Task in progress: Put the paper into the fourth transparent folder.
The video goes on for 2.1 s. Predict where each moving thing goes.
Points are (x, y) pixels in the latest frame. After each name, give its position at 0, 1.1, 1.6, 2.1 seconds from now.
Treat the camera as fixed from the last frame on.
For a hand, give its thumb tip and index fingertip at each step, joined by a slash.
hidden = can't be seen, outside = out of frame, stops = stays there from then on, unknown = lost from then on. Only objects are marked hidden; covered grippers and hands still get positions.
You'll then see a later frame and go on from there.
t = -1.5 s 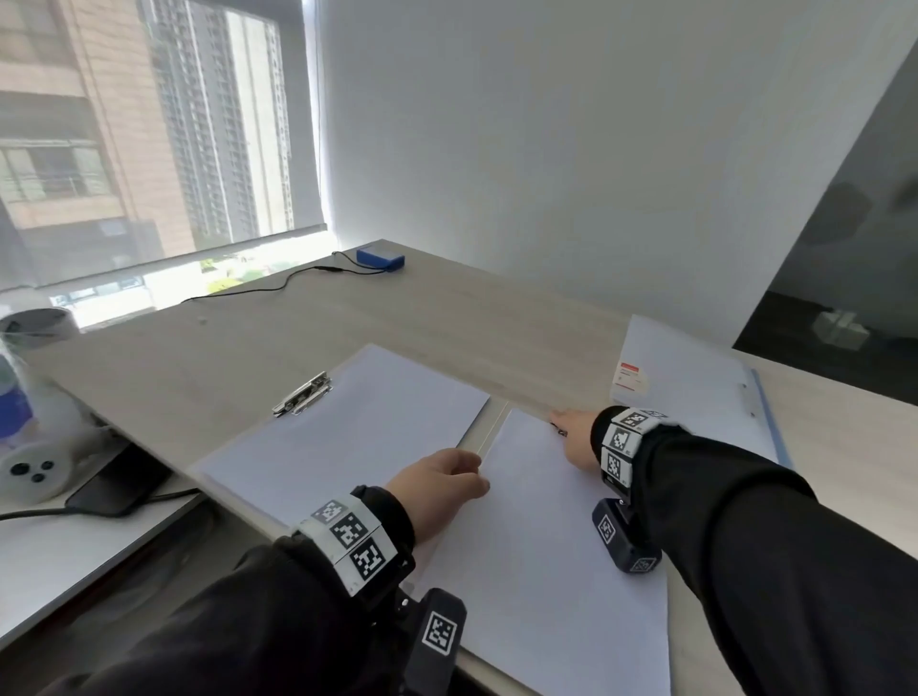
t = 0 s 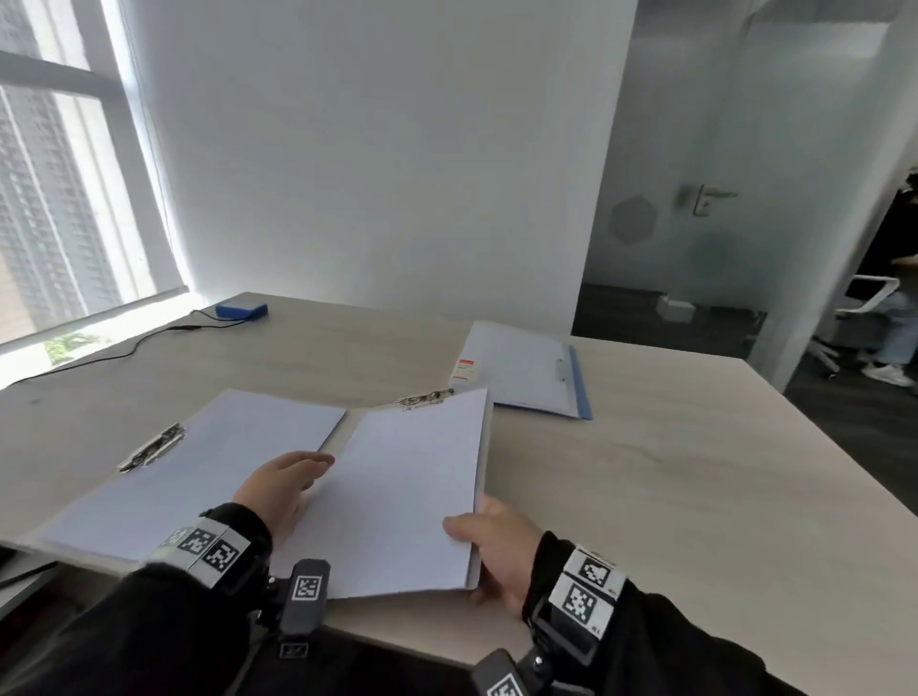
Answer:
transparent clip folder with white paper: (308, 485) (509, 403) (513, 401) (512, 358)
left hand: (320, 466)/(335, 460) (403, 456)/(436, 405) (445, 430)/(446, 426) (462, 382)/(457, 374)
right hand: (448, 522)/(437, 509) (577, 454)/(569, 439) (603, 419)/(571, 427) (571, 400)/(561, 385)

